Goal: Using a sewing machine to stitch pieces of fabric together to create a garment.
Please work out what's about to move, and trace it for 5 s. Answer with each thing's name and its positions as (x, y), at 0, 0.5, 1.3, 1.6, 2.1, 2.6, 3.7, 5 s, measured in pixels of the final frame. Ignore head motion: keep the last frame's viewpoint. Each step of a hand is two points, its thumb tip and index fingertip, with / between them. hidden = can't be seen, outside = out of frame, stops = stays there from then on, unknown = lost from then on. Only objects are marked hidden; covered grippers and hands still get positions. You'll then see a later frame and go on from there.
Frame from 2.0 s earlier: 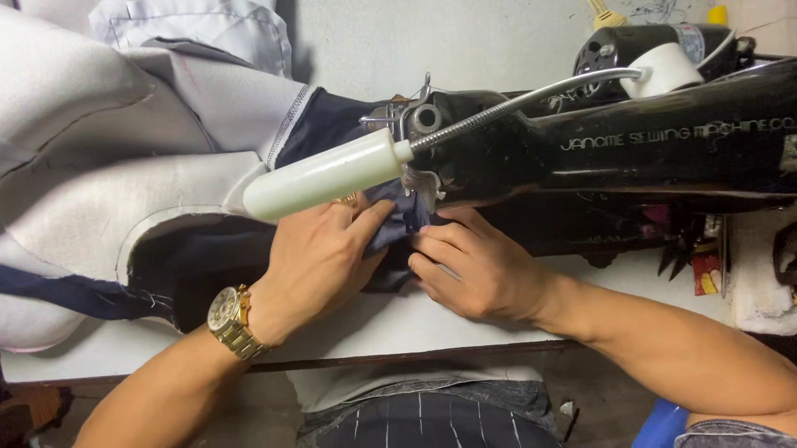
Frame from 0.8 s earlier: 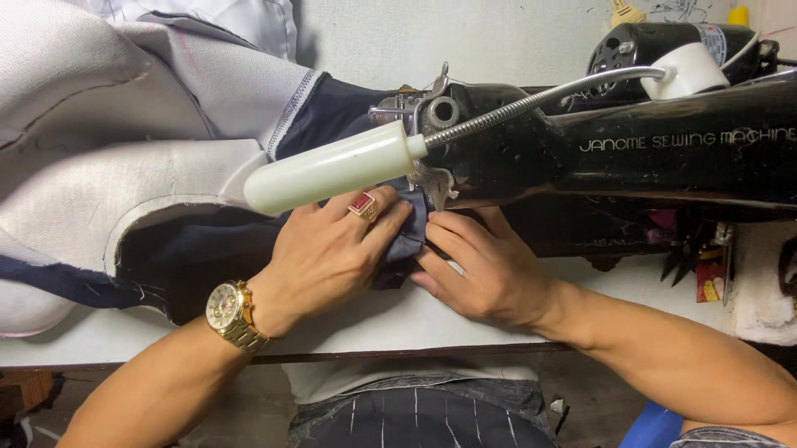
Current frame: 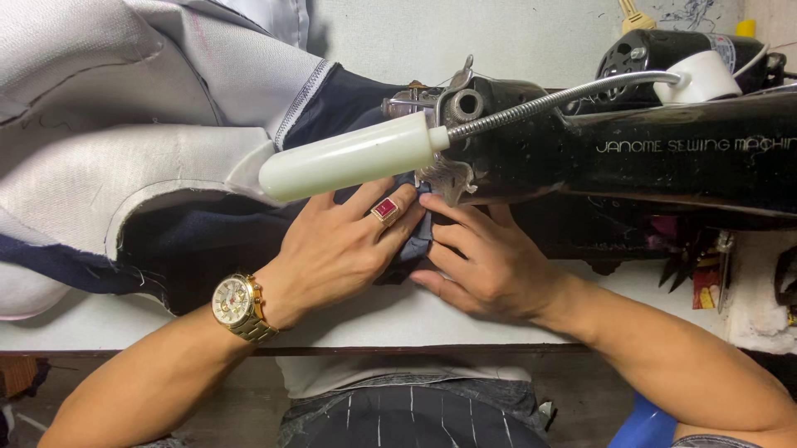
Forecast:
navy jacket with white interfacing: (191, 163) (193, 164) (191, 163) (190, 164) (196, 140) (196, 147) (191, 144) (187, 141)
left hand: (397, 223)/(419, 198) (394, 222)/(414, 204) (394, 221)/(415, 204) (397, 215)/(416, 196) (393, 211)/(414, 190) (376, 208)/(406, 178) (332, 127)/(404, 169) (382, 181)/(391, 164)
right hand: (411, 273)/(443, 261) (407, 289)/(441, 258) (407, 288)/(439, 256) (406, 285)/(436, 252) (404, 286)/(430, 249) (404, 290)/(435, 247) (402, 287)/(435, 250) (402, 281)/(425, 237)

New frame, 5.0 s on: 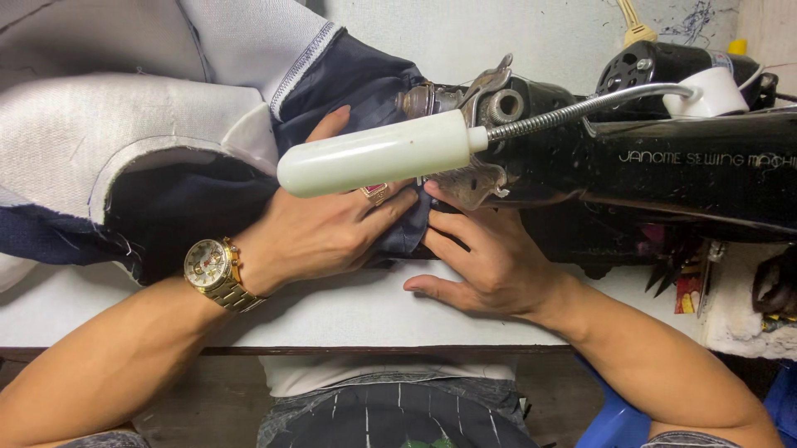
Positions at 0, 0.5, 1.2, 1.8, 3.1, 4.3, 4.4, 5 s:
left hand: (387, 180)/(399, 163) (392, 195)/(413, 184) (387, 188)/(412, 178) (378, 192)/(412, 173) (387, 207)/(411, 179) (391, 198)/(409, 178) (387, 207)/(410, 179) (393, 203)/(411, 179)

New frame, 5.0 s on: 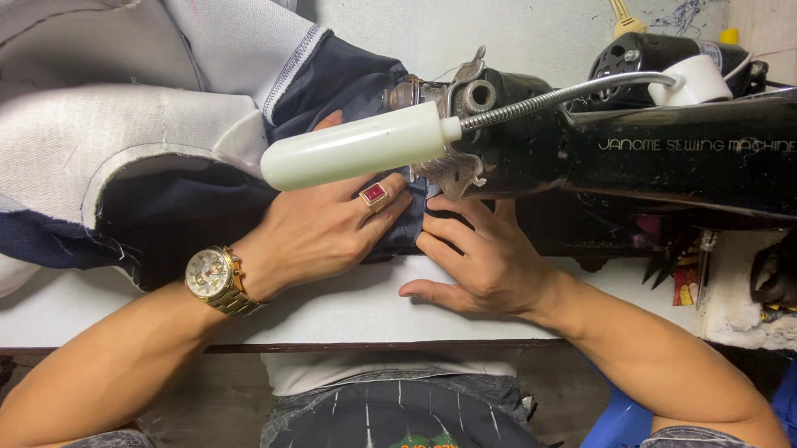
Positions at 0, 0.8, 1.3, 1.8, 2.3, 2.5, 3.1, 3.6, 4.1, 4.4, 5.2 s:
left hand: (385, 200)/(400, 175) (370, 183)/(393, 155) (365, 172)/(390, 152) (379, 206)/(364, 199) (391, 218)/(406, 200) (399, 226)/(407, 191) (399, 216)/(404, 189) (391, 207)/(401, 180) (382, 210)/(397, 159) (349, 165)/(388, 146) (378, 193)/(395, 153)
right hand: (397, 290)/(427, 239) (396, 290)/(425, 243) (394, 287)/(422, 240) (397, 273)/(417, 231) (398, 277)/(435, 254) (400, 273)/(420, 233) (398, 282)/(429, 250) (402, 278)/(432, 243) (398, 281)/(433, 246) stops

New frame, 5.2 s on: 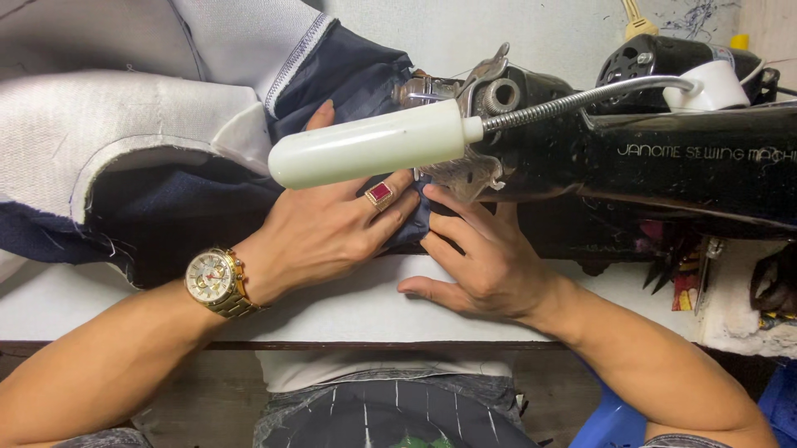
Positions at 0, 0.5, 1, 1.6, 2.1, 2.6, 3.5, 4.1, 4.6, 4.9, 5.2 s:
left hand: (380, 192)/(402, 152) (398, 190)/(403, 175) (371, 189)/(397, 148) (386, 211)/(401, 152) (317, 98)/(397, 148) (400, 192)/(411, 180) (403, 213)/(406, 181) (403, 213)/(400, 176) (400, 207)/(405, 179) (398, 208)/(405, 180) (394, 203)/(404, 177)

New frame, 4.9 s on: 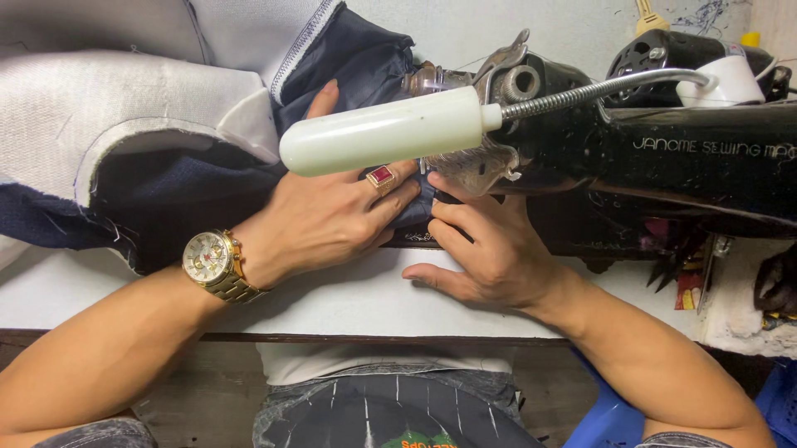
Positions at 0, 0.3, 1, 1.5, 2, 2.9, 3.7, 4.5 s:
navy jacket with white interfacing: (176, 108) (175, 108) (181, 109) (176, 109) (176, 110) (177, 110) (178, 108) (147, 121)
left hand: (403, 202)/(411, 175) (399, 198)/(410, 171) (414, 214)/(416, 183) (413, 210)/(408, 176) (411, 210)/(411, 174) (412, 207)/(406, 169) (412, 198)/(406, 168) (357, 290)/(369, 264)
right hand: (403, 271)/(435, 232) (402, 270)/(434, 229) (402, 271)/(429, 223) (403, 271)/(441, 230) (402, 268)/(445, 241) (400, 270)/(438, 230) (405, 258)/(440, 225) (382, 263)/(368, 233)

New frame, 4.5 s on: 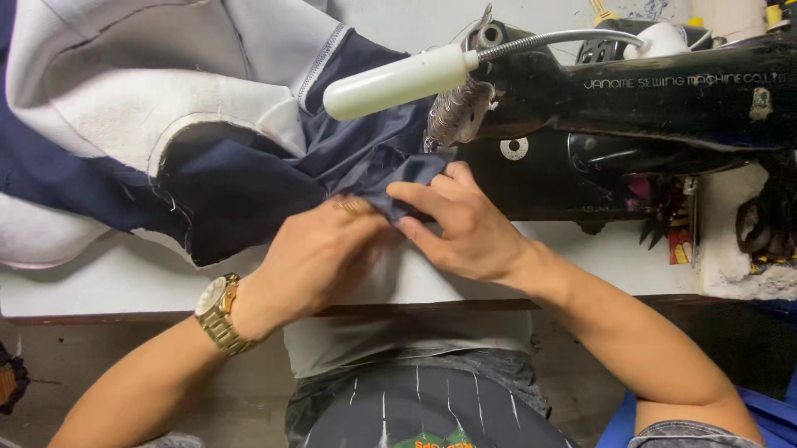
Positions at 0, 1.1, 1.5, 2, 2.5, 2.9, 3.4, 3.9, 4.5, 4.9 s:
navy jacket with white interfacing: (214, 109) (259, 146) (265, 146) (257, 129) (254, 127) (252, 128) (240, 115) (245, 117) (235, 124) (237, 123)
left hand: (380, 244)/(388, 221) (420, 249)/(415, 252) (436, 213)/(436, 208) (416, 170)/(399, 159) (425, 191)/(435, 159) (396, 161)/(407, 158) (402, 193)/(427, 164) (419, 184)/(431, 166) (420, 181)/(429, 160) (413, 182)/(428, 163)
right hand: (399, 224)/(386, 194) (447, 276)/(434, 261) (457, 248)/(448, 236) (424, 253)/(438, 218) (445, 216)/(457, 210) (441, 219)/(456, 211) (428, 237)/(443, 210) (434, 219)/(455, 204) (434, 209)/(448, 180) (436, 221)/(455, 205)

